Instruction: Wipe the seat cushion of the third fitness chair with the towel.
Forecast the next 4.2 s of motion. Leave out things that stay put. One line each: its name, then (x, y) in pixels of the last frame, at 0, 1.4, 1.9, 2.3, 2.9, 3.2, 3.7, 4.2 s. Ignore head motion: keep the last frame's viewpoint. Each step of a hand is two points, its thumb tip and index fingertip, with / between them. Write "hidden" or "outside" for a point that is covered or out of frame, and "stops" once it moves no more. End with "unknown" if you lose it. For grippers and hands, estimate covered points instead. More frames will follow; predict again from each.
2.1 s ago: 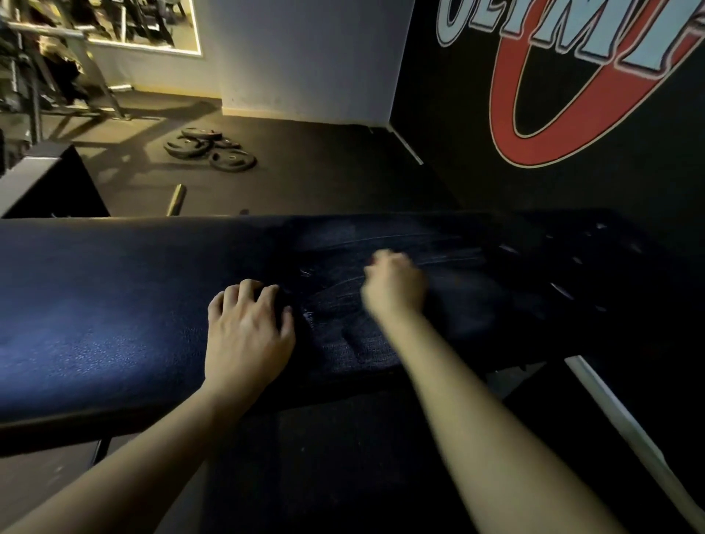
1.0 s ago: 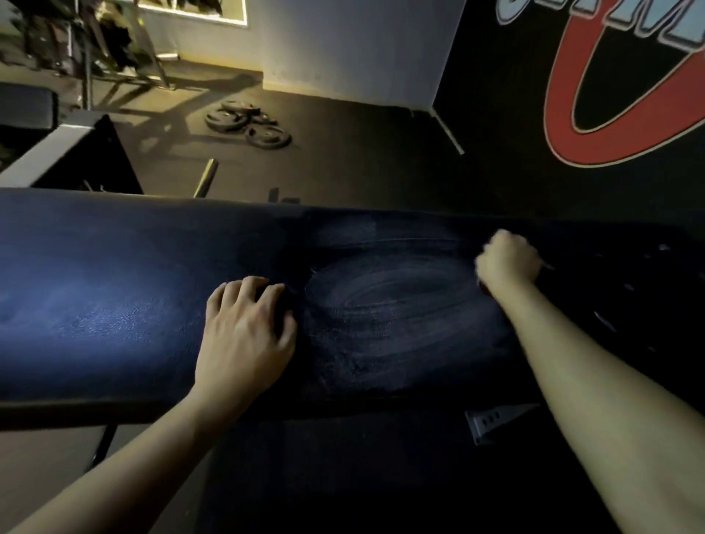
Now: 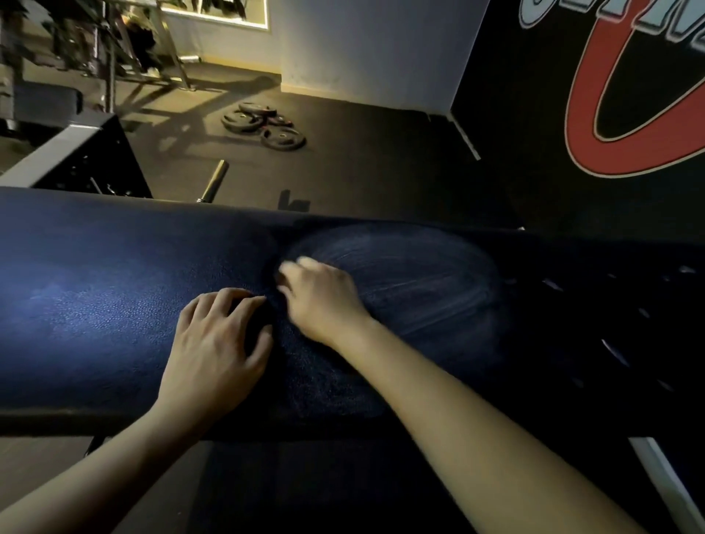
dark red towel: (281, 281) (320, 245) (417, 264) (505, 282) (519, 335) (283, 337) hidden hidden
right hand: (287, 285)/(291, 281) (316, 217)/(316, 213) (349, 250)/(351, 243) (508, 274)/(514, 272) (523, 313)/(530, 311) (291, 340)/(299, 338) (409, 357)/(419, 347) (471, 367)/(477, 360)

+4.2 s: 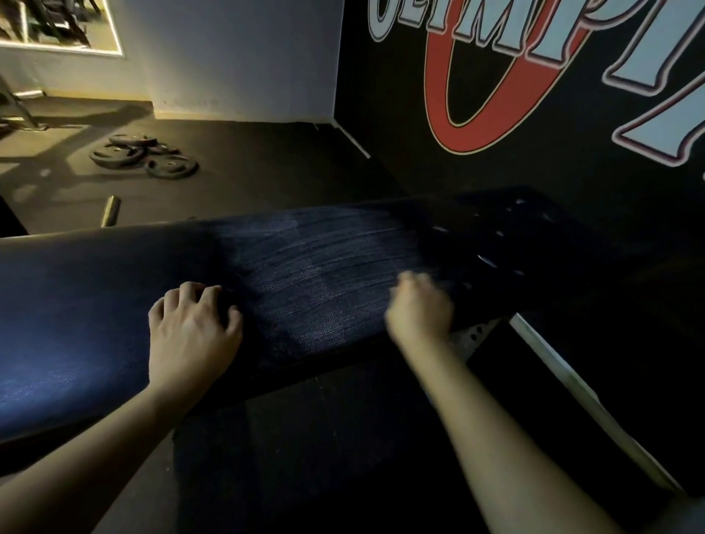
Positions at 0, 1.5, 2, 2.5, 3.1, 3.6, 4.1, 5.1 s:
dark red towel: hidden (340, 296) (312, 303) (320, 298) (397, 246) (355, 227) (230, 262) (207, 297)
left hand: (234, 305)/(223, 294) (233, 304)/(221, 290) (233, 304)/(220, 289) (232, 304)/(220, 291) (233, 311)/(221, 290) (222, 309)/(208, 297) (211, 317)/(188, 304) (166, 346)/(164, 346)
right hand: (399, 290)/(401, 286) (348, 276)/(366, 287) (265, 332)/(281, 289) (290, 335)/(288, 302) (372, 254)/(381, 241) (324, 235)/(332, 228) (227, 287)/(206, 265) (202, 363)/(183, 324)

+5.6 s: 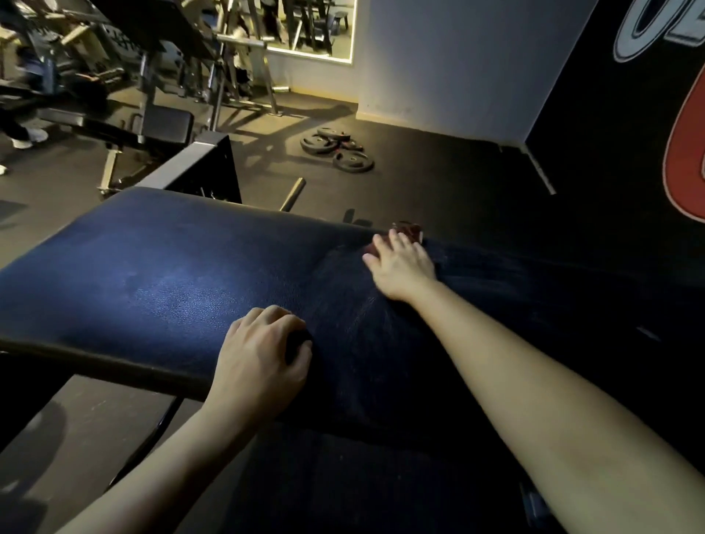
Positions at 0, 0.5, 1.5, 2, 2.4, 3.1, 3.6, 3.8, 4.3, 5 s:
dark red towel: (398, 237) (494, 274) (471, 271) (431, 267) (551, 281) (455, 238) (496, 281) (413, 289) (401, 287) (494, 248)
left hand: (307, 342)/(305, 338) (382, 314)/(377, 307) (438, 283)/(450, 269) (370, 265)/(370, 255) (384, 264)/(375, 248) (391, 254)/(386, 241) (400, 258)/(398, 249) (389, 249)/(392, 243) (383, 257)/(384, 248) (371, 267)/(372, 254)
right hand: (364, 253)/(377, 234) (520, 257)/(500, 257) (502, 298)/(490, 279) (382, 270)/(395, 244) (498, 258)/(525, 251) (472, 228)/(467, 231) (462, 296)/(461, 299) (404, 309)/(403, 285) (405, 307)/(404, 282) (486, 254)/(491, 258)

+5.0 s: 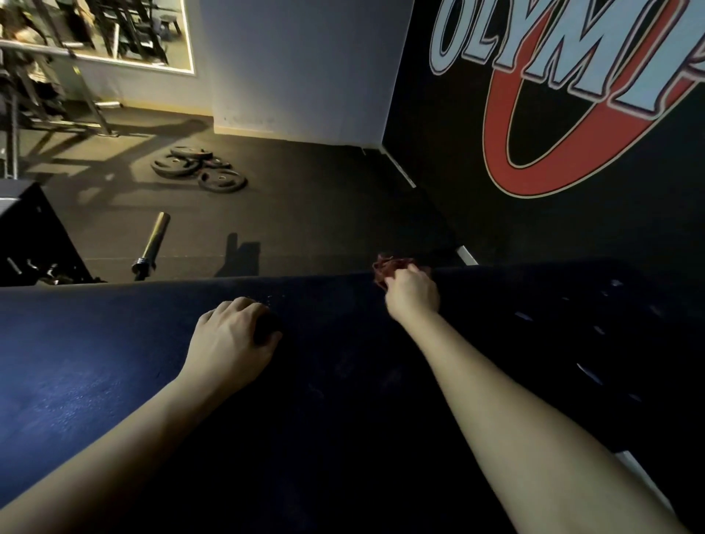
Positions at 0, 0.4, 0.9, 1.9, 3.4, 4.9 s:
dark red towel: (393, 270) (435, 274) (426, 313) (245, 303) outside outside
left hand: (279, 328)/(275, 311) (281, 330)/(277, 313) (338, 339)/(330, 314) (246, 402)/(232, 385) outside/(674, 485) outside
right hand: (388, 279)/(392, 279) (444, 287)/(442, 285) (422, 330)/(422, 331) (254, 314)/(256, 296) (688, 511)/(644, 528) outside

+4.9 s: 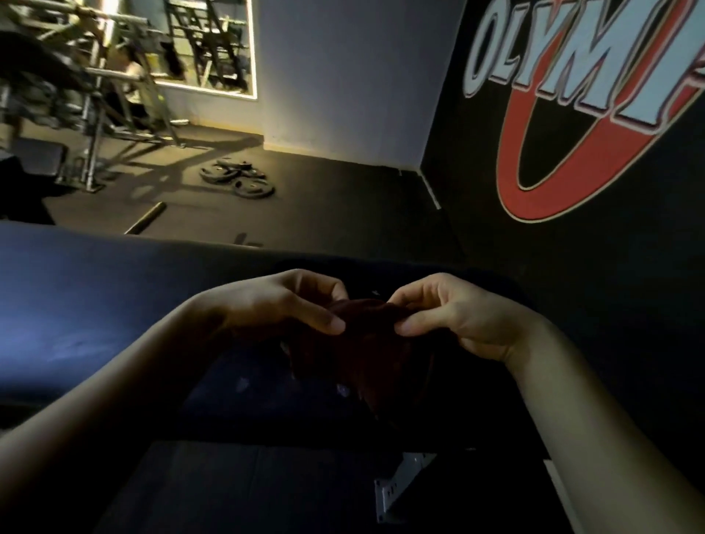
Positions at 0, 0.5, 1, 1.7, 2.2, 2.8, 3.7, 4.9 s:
dark red towel: (363, 350) (355, 343) (363, 333) (351, 356) (348, 357) (239, 371) (419, 345) hidden
left hand: (337, 330)/(339, 319) (326, 285)/(329, 285) (356, 353)/(361, 326) (324, 362)/(344, 356) (352, 361)/(343, 351) (228, 434)/(211, 374) (218, 428)/(203, 382) (219, 379)/(203, 354)
right hand: (399, 329)/(380, 322) (381, 315)/(359, 304) (367, 316)/(357, 309) (327, 379)/(354, 340) (347, 337)/(347, 333) (241, 367)/(250, 362) (421, 332)/(427, 330) (277, 277)/(294, 282)

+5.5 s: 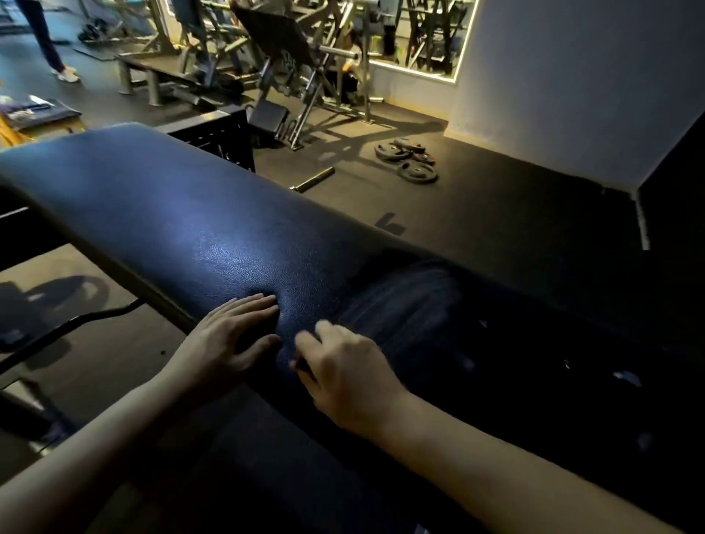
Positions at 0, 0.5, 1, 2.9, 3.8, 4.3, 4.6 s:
dark red towel: (300, 363) (315, 354) (353, 385) (435, 250) (302, 338) (333, 331) (528, 385)
left hand: (285, 339)/(281, 306) (282, 339)/(281, 307) (294, 337)/(283, 324) (314, 397)/(296, 337) (310, 397)/(297, 335) (305, 406)/(294, 341) (305, 405)/(292, 342)
right hand: (300, 358)/(311, 355) (315, 350)/(324, 346) (354, 376)/(363, 374) (432, 244)/(439, 244) (301, 328)/(310, 324) (337, 326)/(346, 325) (521, 377)/(532, 384)

